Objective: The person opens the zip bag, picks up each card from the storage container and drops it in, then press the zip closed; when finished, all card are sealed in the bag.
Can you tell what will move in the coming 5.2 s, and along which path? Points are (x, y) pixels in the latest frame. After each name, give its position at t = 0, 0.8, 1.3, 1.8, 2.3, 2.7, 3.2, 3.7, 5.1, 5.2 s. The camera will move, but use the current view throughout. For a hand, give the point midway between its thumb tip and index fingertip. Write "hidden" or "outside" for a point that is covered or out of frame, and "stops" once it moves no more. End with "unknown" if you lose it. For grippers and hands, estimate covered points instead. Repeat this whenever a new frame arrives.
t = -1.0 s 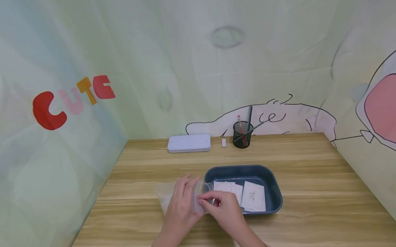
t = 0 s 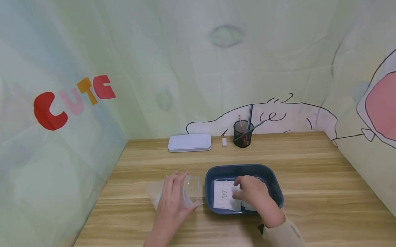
white butterfly card: (225, 195) (222, 195) (221, 195) (224, 198) (225, 197) (227, 198) (228, 191) (224, 177) (209, 186) (206, 187)
right hand: (226, 190) (221, 191) (216, 192) (217, 193) (217, 187) (220, 185) (225, 181) (230, 169) (215, 183) (213, 184)

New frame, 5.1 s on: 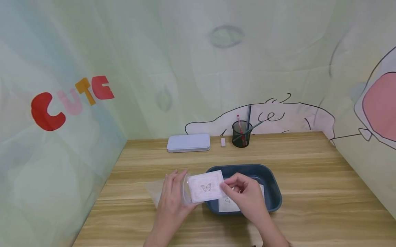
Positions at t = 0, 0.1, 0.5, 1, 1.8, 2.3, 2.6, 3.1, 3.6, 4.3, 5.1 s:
white butterfly card: (206, 187) (204, 187) (198, 190) (193, 192) hidden hidden hidden hidden hidden hidden hidden
white butterfly card: (228, 201) (228, 201) (228, 201) (228, 201) (228, 201) (228, 201) (228, 201) (226, 199) (225, 197) (226, 197) (219, 188)
right hand: (214, 184) (212, 184) (204, 186) (193, 190) (188, 193) (215, 184) (224, 192) (224, 193) (224, 187) (224, 183) (221, 179)

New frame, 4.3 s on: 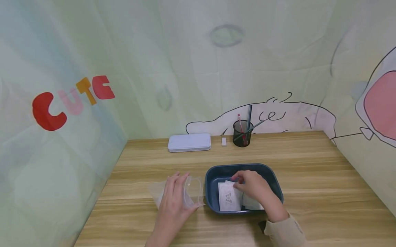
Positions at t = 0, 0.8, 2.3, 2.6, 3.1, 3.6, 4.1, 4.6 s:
white butterfly card: (229, 197) (222, 187) (212, 181) (208, 184) (203, 188) (196, 191) (194, 195) hidden
right hand: (225, 182) (222, 178) (221, 180) (217, 182) (210, 186) (197, 192) (192, 196) (189, 199)

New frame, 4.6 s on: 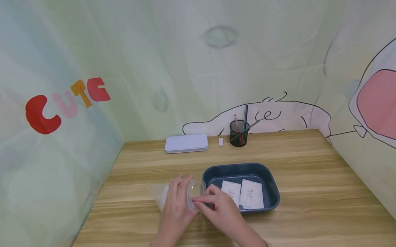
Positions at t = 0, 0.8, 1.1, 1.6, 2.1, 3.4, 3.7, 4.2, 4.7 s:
white butterfly card: (231, 193) (231, 193) (225, 196) (226, 196) (224, 196) (215, 191) (211, 186) hidden hidden
right hand: (186, 200) (222, 191) (224, 190) (225, 191) (225, 186) (224, 182) (224, 180) (226, 175) (220, 180)

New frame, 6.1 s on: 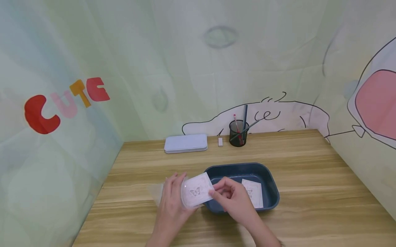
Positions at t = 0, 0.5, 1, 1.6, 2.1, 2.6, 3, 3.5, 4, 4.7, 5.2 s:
white butterfly card: (196, 191) (189, 194) (187, 196) hidden hidden hidden hidden hidden hidden hidden hidden
white butterfly card: (252, 193) (252, 193) (252, 193) (252, 193) (252, 193) (250, 194) (249, 194) (237, 194) stops
right hand: (204, 190) (191, 196) (186, 199) (183, 200) (207, 183) (239, 187) (237, 191) (226, 191) (227, 191) (231, 184) (234, 181)

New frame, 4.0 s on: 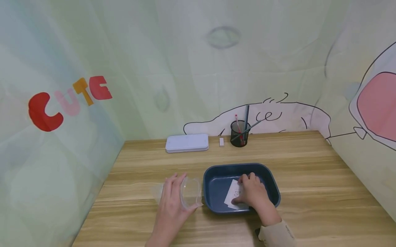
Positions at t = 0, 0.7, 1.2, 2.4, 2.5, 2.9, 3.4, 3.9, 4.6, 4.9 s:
white butterfly card: (236, 194) (236, 193) (239, 193) (229, 177) (227, 177) (218, 181) (213, 183) (206, 188) (200, 194) (196, 197)
right hand: (228, 190) (232, 184) (235, 181) (236, 172) (235, 172) (227, 176) (222, 178) (213, 183) (199, 191) (193, 195)

